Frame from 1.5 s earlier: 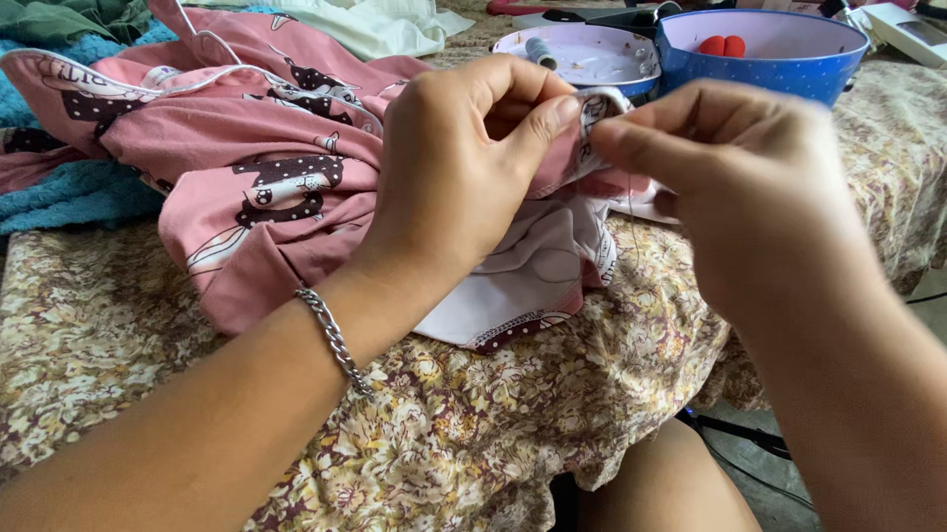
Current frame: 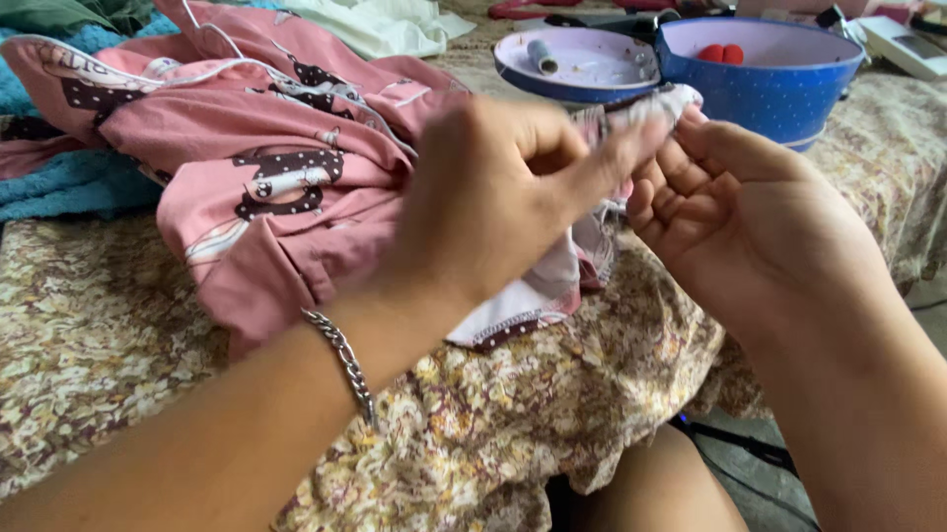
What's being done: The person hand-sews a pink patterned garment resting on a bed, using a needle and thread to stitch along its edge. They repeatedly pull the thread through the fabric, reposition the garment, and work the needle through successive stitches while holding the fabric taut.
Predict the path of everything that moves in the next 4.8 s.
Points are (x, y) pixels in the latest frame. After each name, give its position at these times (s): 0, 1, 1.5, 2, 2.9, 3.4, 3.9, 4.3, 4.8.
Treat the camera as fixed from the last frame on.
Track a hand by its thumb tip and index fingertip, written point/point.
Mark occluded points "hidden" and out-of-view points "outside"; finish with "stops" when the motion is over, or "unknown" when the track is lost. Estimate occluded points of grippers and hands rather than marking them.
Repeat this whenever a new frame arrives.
pink patterned pajama top: (337, 166) (340, 161) (330, 172) (352, 162) (363, 156) (359, 163) (353, 159) (351, 157) (341, 161)
sewing needle with thread: hidden (678, 151) (632, 163) (886, 4) (643, 189) (661, 202) (640, 184) (620, 167) (586, 208)
left hand: (641, 156)/(579, 192) (609, 148)/(606, 165) (602, 164)/(594, 184) (585, 153)/(572, 178) (630, 191)/(611, 206) (637, 204)/(604, 227) (592, 153)/(577, 171) (572, 121)/(569, 141) (513, 76)/(519, 96)
right hand: (696, 119)/(680, 119) (684, 149)/(692, 129) (651, 158)/(669, 161) (941, 5)/(883, 3) (634, 212)/(656, 216) (661, 220)/(703, 232) (746, 105)/(733, 78) (668, 164)/(673, 156) (616, 215)/(616, 222)

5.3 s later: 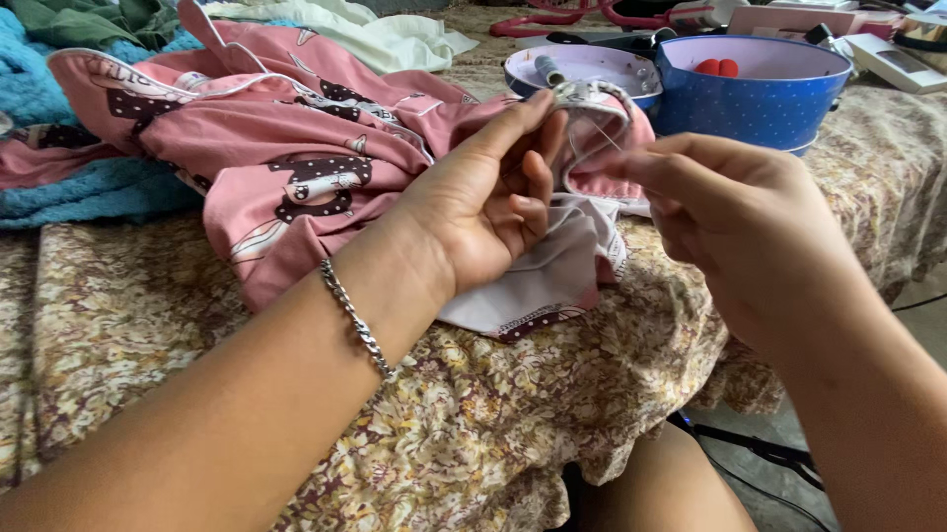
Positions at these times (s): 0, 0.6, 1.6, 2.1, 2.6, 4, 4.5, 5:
pink patterned pajama top: (379, 166) (377, 162) (371, 165) (372, 161) (374, 164) (368, 162) (332, 136) (329, 140)
sewing needle with thread: (610, 140) (690, 145) (612, 150) (833, 24) (746, 108) hidden hidden hidden
left hand: (534, 99)/(541, 114) (552, 101)/(548, 124) (587, 124)/(594, 144) (570, 124)/(560, 143) (556, 129)/(533, 151) (633, 143)/(593, 116) (518, 28)/(521, 70) (492, 6)/(503, 71)
right hand: (641, 159)/(620, 177) (707, 174)/(703, 176) (625, 149)/(639, 142) (874, 56)/(806, 82) (837, 78)/(816, 103) (653, 86)/(622, 118) (666, 114)/(636, 137) (660, 124)/(631, 135)

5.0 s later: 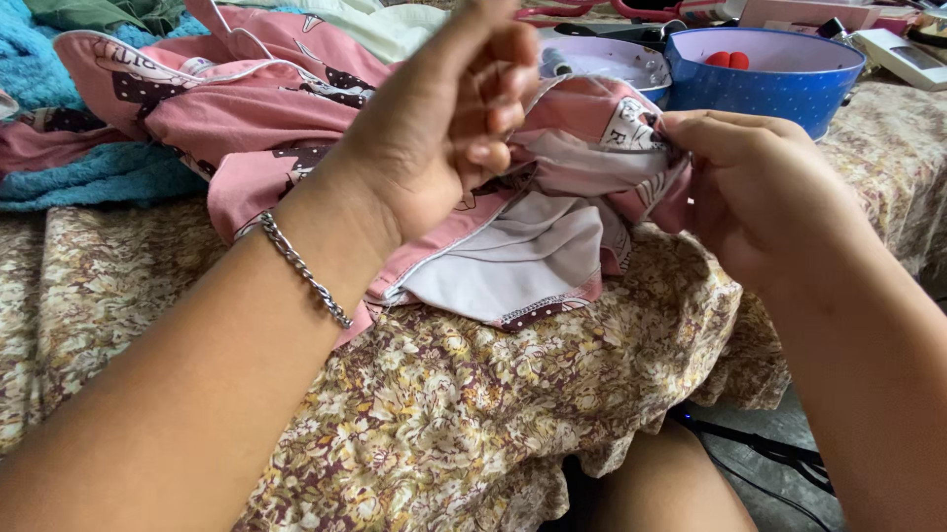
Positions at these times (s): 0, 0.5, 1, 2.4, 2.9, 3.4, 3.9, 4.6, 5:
pink patterned pajama top: (340, 130) (326, 126) (385, 158) (381, 161) (368, 157) (380, 159) (369, 158) (387, 148) (386, 146)
sewing needle with thread: hidden (589, 93) hidden hidden (923, 222) outside (940, 106) (622, 119) (616, 117)
left hand: outside/(518, 59) (564, 71)/(567, 96) (650, 67)/(638, 101) (573, 96)/(557, 110) (515, 115)/(507, 117) (529, 125)/(520, 130) (552, 118)/(535, 124) (587, 113)/(577, 126) (585, 117)/(577, 133)
right hand: (677, 117)/(646, 128) (725, 96)/(710, 99) (733, 123)/(731, 100) outside outside outside outside (639, 116)/(644, 102) (635, 116)/(641, 103)

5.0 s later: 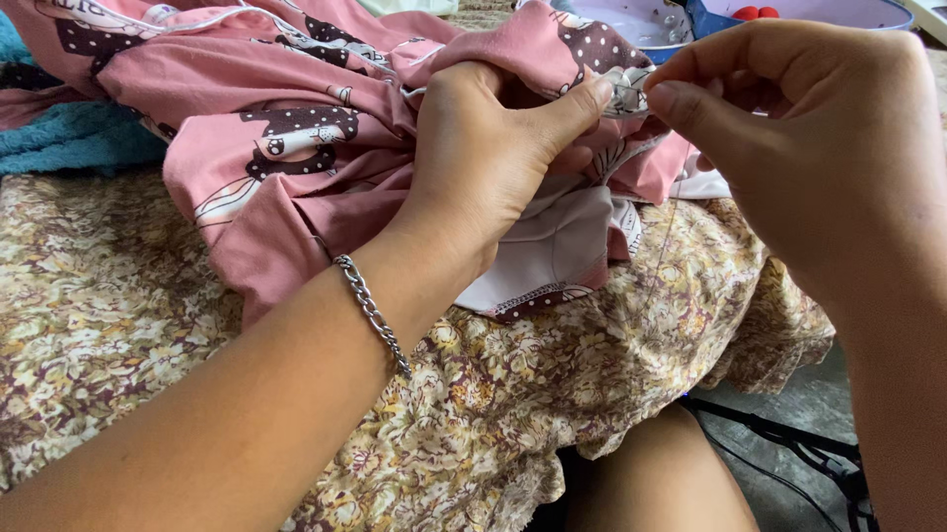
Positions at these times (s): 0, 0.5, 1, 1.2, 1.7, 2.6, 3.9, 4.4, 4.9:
pink patterned pajama top: (367, 118) (369, 121) (356, 119) (356, 121) (365, 122) (353, 132) (362, 128) (358, 135) (354, 132)
sewing needle with thread: (639, 93) (629, 111) (623, 81) (600, 89) (568, 110) hidden outside (659, 131) (580, 116)
left hand: (602, 91)/(591, 111) (607, 115)/(577, 118) (595, 97)/(588, 101) (594, 91)/(586, 103) (575, 45)/(561, 64) (606, 61)/(603, 83) (535, 72)/(505, 110) (540, 67)/(518, 112) (537, 68)/(532, 109)
right hand: (663, 92)/(671, 76) (655, 105)/(659, 91) (639, 80)/(669, 35) (634, 81)/(667, 36) (592, 127)/(575, 118) (650, 83)/(633, 73) outside (667, 164)/(659, 168) (592, 118)/(590, 157)

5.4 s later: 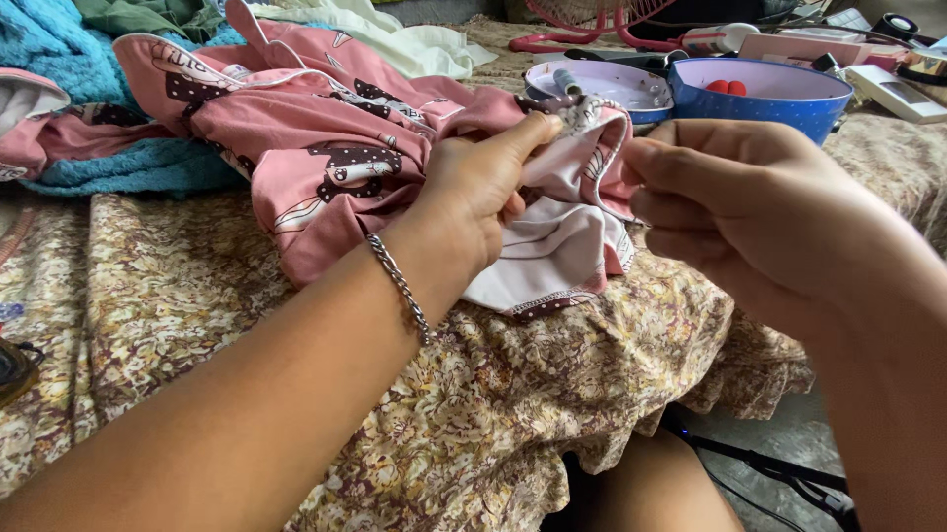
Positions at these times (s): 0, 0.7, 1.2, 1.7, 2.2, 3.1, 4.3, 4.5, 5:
sewing needle with thread: (624, 143) (782, 255) (784, 296) (937, 241) (619, 141) (610, 139) (617, 142) (615, 151) (613, 155)
left hand: (555, 118)/(542, 145) (543, 122)/(530, 138) (546, 118)/(534, 138) (539, 117)/(521, 136) (577, 112)/(562, 136) (578, 114)/(563, 140) (581, 114)/(568, 143) (583, 124)/(570, 153) (580, 125)/(566, 151)
right hand: (639, 149)/(624, 179) (807, 255)/(818, 250) (804, 299)/(817, 292) (928, 242)/(928, 243) (646, 134)/(627, 144) (617, 147)/(616, 154) (623, 147)/(610, 154) (615, 148)/(605, 158) (616, 161)/(606, 166)

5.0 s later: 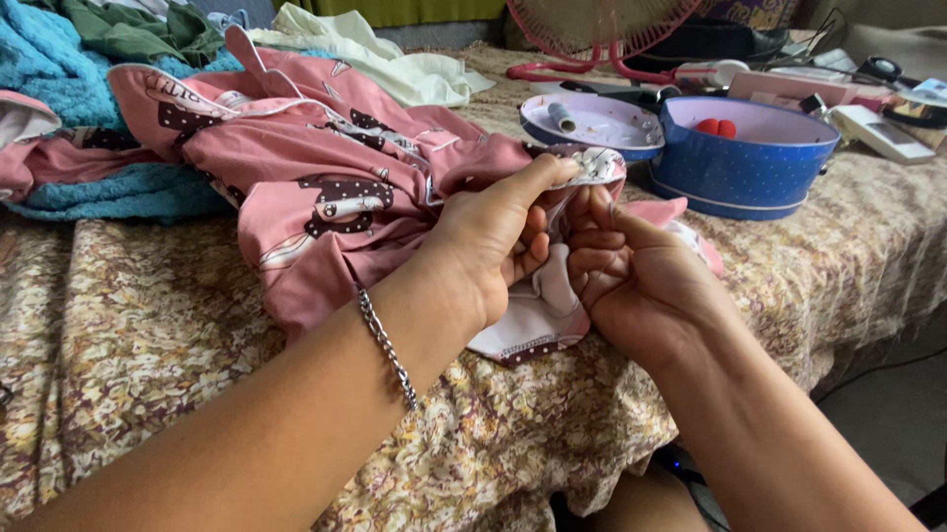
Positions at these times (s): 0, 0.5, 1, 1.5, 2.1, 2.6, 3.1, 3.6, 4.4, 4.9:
sewing needle with thread: (599, 191) (605, 191) (611, 187) (623, 181) (605, 187) (599, 189) (615, 180) (602, 190) (617, 172) (602, 164)
left hand: (567, 163)/(552, 187) (570, 163)/(552, 198) (576, 163)/(571, 185) (581, 156)/(574, 186) (570, 149)/(568, 178) (568, 153)/(565, 177) (569, 153)/(564, 177) (575, 154)/(565, 179) (579, 142)/(569, 164) (565, 143)/(556, 167)
right hand: (603, 197)/(592, 202) (606, 193)/(597, 203) (614, 186)/(599, 192) (622, 185)/(611, 192) (601, 186)/(590, 194) (595, 189)/(582, 197) (626, 169)/(611, 181) (604, 188)/(590, 195) (621, 167)/(607, 177) (632, 177)/(605, 174)

